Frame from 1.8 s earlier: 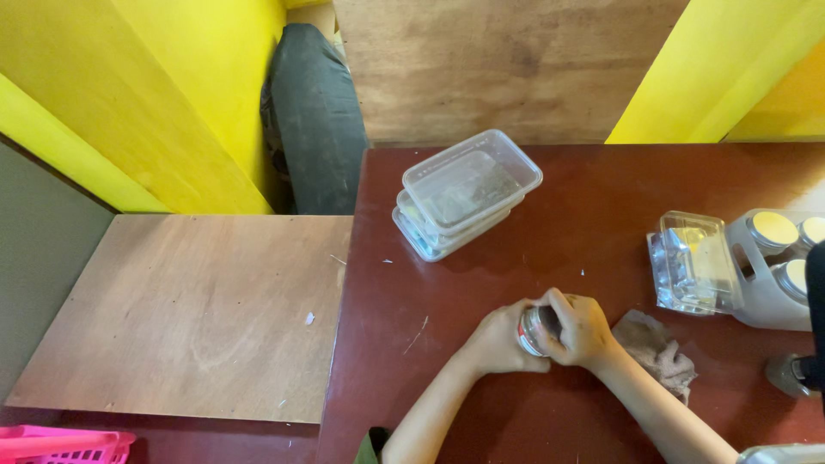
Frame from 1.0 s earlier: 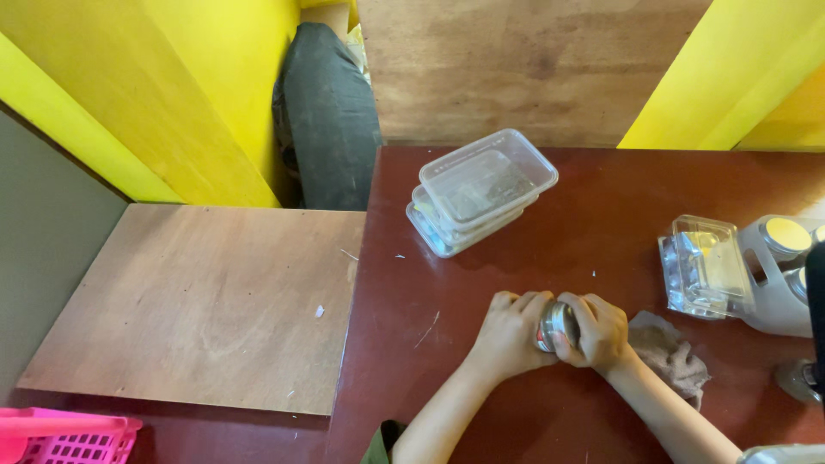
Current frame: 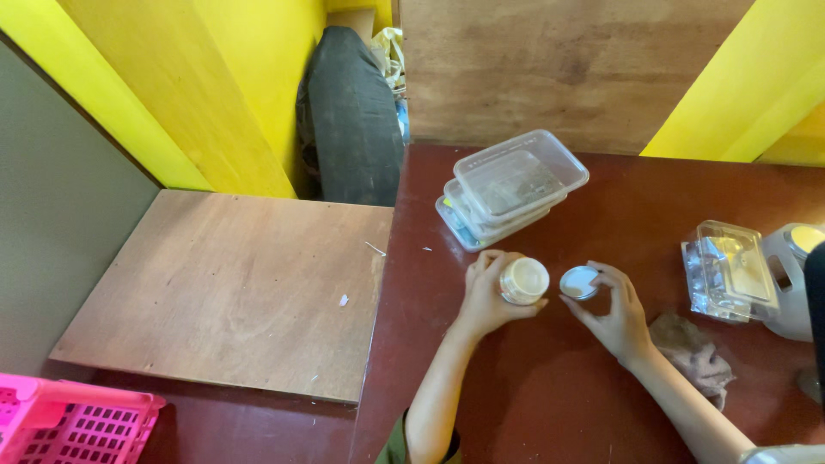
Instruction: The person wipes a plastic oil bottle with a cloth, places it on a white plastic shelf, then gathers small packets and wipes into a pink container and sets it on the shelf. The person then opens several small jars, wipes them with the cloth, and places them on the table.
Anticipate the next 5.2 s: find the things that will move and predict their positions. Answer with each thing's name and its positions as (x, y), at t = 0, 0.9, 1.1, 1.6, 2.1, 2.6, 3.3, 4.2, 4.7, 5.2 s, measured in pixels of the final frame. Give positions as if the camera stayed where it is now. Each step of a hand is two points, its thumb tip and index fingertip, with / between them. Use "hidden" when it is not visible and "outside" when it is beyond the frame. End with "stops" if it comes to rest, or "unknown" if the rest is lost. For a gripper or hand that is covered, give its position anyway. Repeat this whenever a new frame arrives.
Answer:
small jar with red label: (522, 282) (489, 264) stops
metal jar lid: (580, 282) (528, 263) stops
clear plastic box of foil packets: (728, 272) (728, 272) (714, 258) (628, 219) (612, 216) stops
translucent white plastic bin: (792, 287) (792, 287) (792, 287) (792, 287) outside (740, 271) (732, 272) stops
small jar with orange label: outside outside outside outside outside outside (796, 263) (604, 325) (587, 322) (578, 360)
metal jar lid: outside outside outside outside outside outside (801, 248) (616, 309) (601, 318) (608, 358)
left hand: (543, 304)/(520, 258) (520, 270)/(473, 240) (526, 272)/(491, 250) (531, 288)/(531, 278) (528, 291)/(532, 281) (530, 298)/(536, 288) (543, 309)/(554, 283) (584, 357)/(574, 288) (579, 360)/(575, 298) (571, 403)/(587, 372)
right hand: (568, 299)/(597, 281) (644, 278)/(675, 264) (680, 283)/(738, 264) (623, 249)/(646, 223) (750, 262)/(770, 275) (618, 263)/(640, 238) (691, 252)/(741, 230) (588, 300)/(609, 289) (579, 313)/(595, 296) (607, 371)/(600, 334)

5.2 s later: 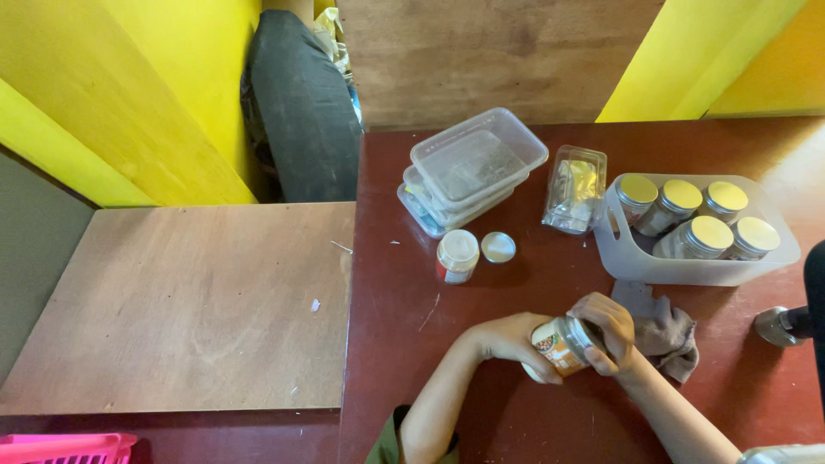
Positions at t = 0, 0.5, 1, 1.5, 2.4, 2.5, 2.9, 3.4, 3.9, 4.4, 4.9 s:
small jar with orange label: (557, 348) (554, 310) (562, 367) (527, 301) (517, 288) (520, 288) (519, 277) (508, 274) (519, 280) (529, 278) (529, 278)
metal jar lid: (585, 340) (579, 307) (601, 360) (548, 296) (562, 273) (557, 277) (544, 262) stops
small labelled jar of pale powder: (690, 242) (690, 242) (690, 242) (690, 242) (690, 242) (690, 242) (690, 242) (690, 242) (690, 242) (698, 230) (597, 315)
metal jar lid: (710, 233) (710, 233) (710, 233) (710, 233) (710, 233) (710, 233) (710, 233) (710, 233) (710, 233) (714, 219) (628, 317)
left hand: (554, 379)/(566, 346) (554, 339)/(552, 283) (572, 387)/(570, 377) (534, 330)/(522, 272) (537, 312)/(515, 261) (536, 308)/(516, 262) (537, 298)/(520, 251) (531, 290)/(522, 265) (522, 295)/(524, 275) (519, 303)/(532, 280) (592, 318)/(590, 291)
right hand: (585, 345)/(575, 310) (578, 294)/(576, 287) (618, 375)/(590, 329) (549, 286)/(546, 272) (551, 284)/(565, 264) (548, 290)/(551, 273) (543, 296)/(540, 269) (588, 278)/(583, 267) (691, 239)/(728, 227) (676, 227)/(729, 199) (603, 328)/(626, 286)

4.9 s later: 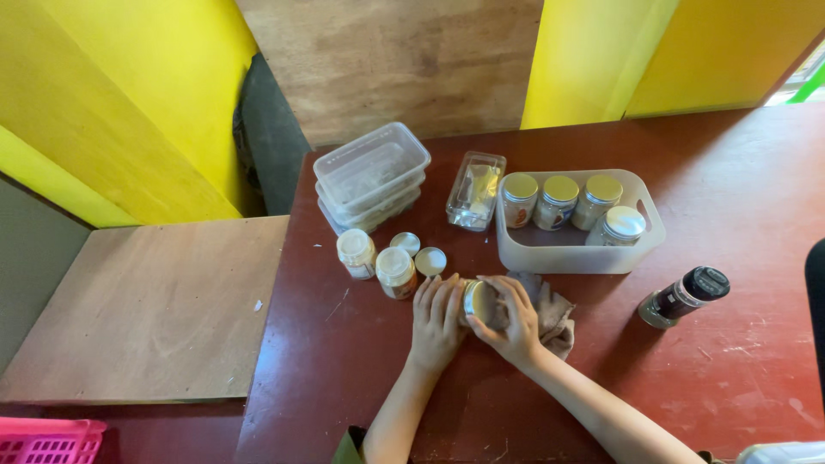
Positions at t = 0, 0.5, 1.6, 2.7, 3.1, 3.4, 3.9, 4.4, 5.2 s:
small labelled jar of pale powder: (468, 304) (483, 308) (483, 324) (474, 348) (430, 305) (348, 285) (355, 295) stops
metal jar lid: (482, 303) (499, 303) (502, 321) (501, 348) (506, 284) (465, 280) (435, 279) (433, 285) (431, 222)
small jar with blue label: (556, 204) (556, 204) (556, 204) (556, 204) (556, 204) (556, 204) (556, 204) (556, 204) (538, 223)
metal jar lid: (561, 189) (561, 189) (561, 189) (561, 189) (561, 189) (561, 189) (561, 189) (561, 189) (554, 225)
left hand: (468, 308)/(457, 282) (485, 314)/(476, 277) (494, 351)/(496, 287) (472, 381)/(491, 320) (452, 327)/(428, 273) (378, 283)/(331, 270) (381, 286)/(321, 277) (474, 316)/(464, 286) (451, 302)/(437, 279)
right hand: (467, 315)/(485, 276) (488, 299)/(496, 283) (492, 329)/(493, 298) (491, 363)/(491, 325) (490, 293)/(507, 266) (456, 290)/(452, 261) (456, 281)/(452, 260) (553, 207)/(568, 168) (519, 243)/(568, 199)

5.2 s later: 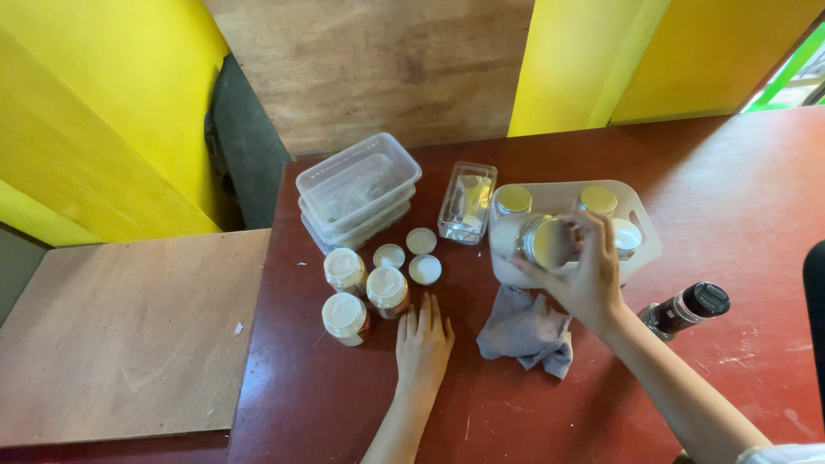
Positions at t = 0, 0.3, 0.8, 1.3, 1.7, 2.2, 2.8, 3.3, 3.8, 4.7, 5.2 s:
small jar with blue label: (535, 240) (478, 312) (474, 329) (469, 333) (474, 336) (479, 336) (480, 336) (484, 336) (458, 358) (398, 331) (426, 323)
metal jar lid: (553, 242) (488, 294) (485, 322) (483, 330) (492, 332) (498, 323) (501, 323) (502, 322) (476, 336) (425, 258) (425, 261)
left hand: (444, 319)/(430, 295) (494, 353)/(449, 297) (485, 346)/(464, 303) (483, 354)/(471, 303) (479, 369)/(493, 315) (489, 371)/(492, 314) (492, 370)/(493, 312) (495, 371)/(495, 317) (462, 380)/(484, 360) (418, 358)/(402, 302) (444, 336)/(406, 297)
right hand: (516, 260)/(567, 215) (466, 318)/(488, 268) (472, 338)/(477, 297) (475, 339)/(481, 300) (489, 344)/(486, 306) (477, 336)/(491, 305) (485, 342)/(492, 304) (492, 342)/(501, 307) (492, 360)/(465, 317) (437, 274)/(437, 247) (518, 279)/(522, 271)

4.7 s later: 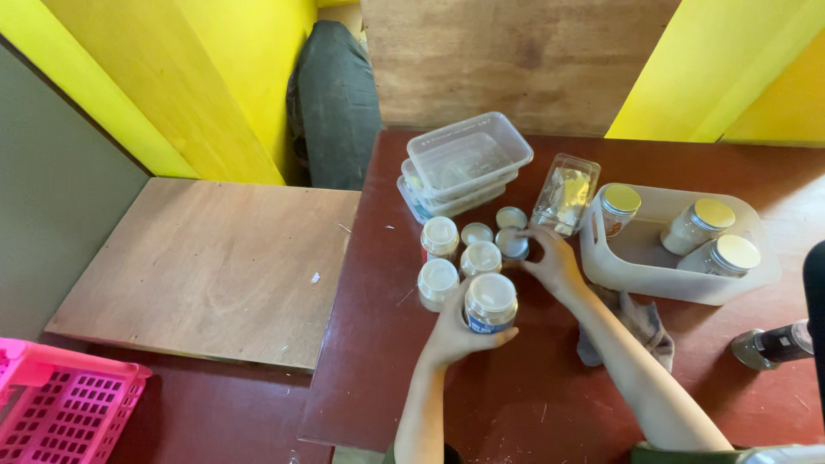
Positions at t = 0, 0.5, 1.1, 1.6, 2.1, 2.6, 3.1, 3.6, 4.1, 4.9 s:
small jar with blue label: (490, 305) (515, 304) (501, 300) stops
small jar with white and orange label: (615, 211) (615, 211) (615, 211) (615, 211) (611, 207) (655, 200) (657, 302) (627, 344) (618, 346) (633, 343)
metal jar lid: (621, 198) (621, 198) (621, 198) (621, 198) (617, 197) (659, 185) (678, 280) (656, 329) (650, 338) (660, 328)
left hand: (512, 335)/(496, 279) (531, 320)/(500, 275) (534, 317)/(527, 299) (633, 274)/(631, 246) (628, 221)/(608, 173) (677, 205)/(641, 170) (699, 317)/(678, 254) (660, 385)/(637, 265) (631, 390)/(622, 332) (642, 365)/(623, 310)
right hand: (517, 260)/(523, 234) (617, 276)/(622, 269) (657, 285)/(670, 261) (650, 290)/(672, 255) (656, 291)/(672, 254) (652, 293)/(671, 254) (708, 293)/(725, 265) (629, 338)/(641, 306) (637, 339)/(641, 310) (652, 312)/(655, 305)

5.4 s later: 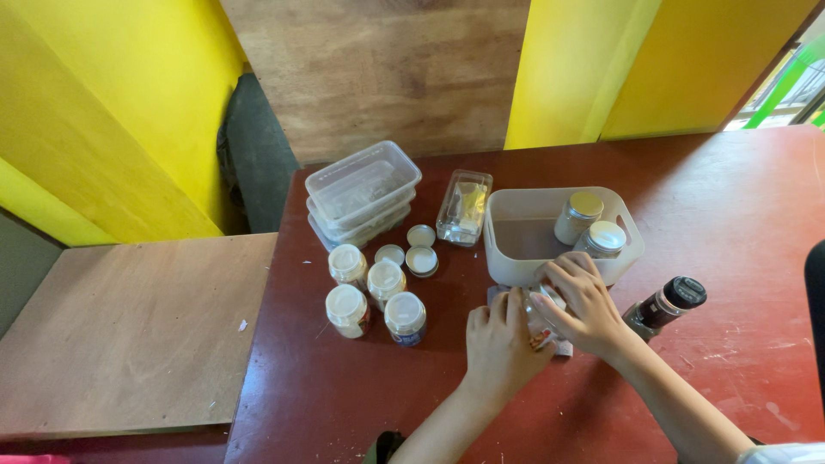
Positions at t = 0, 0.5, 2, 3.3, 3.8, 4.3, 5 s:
small jar with white and orange label: (539, 322) (543, 315) (487, 352) (383, 343) (371, 337) (371, 336) (379, 334)
metal jar lid: (557, 303) (565, 307) (520, 332) (428, 286) (410, 290) (410, 290) hidden
left hand: (547, 344)/(520, 289) (549, 331)/(526, 285) (490, 366)/(511, 355) (403, 360)/(361, 319) (393, 355)/(330, 316) (346, 305)/(328, 280) (372, 332)/(352, 288)
right hand: (536, 298)/(543, 279) (553, 299)/(557, 279) (526, 356)/(504, 303) (451, 302)/(443, 274) (484, 314)/(485, 298) (435, 331)/(428, 314) (381, 354)/(388, 317)

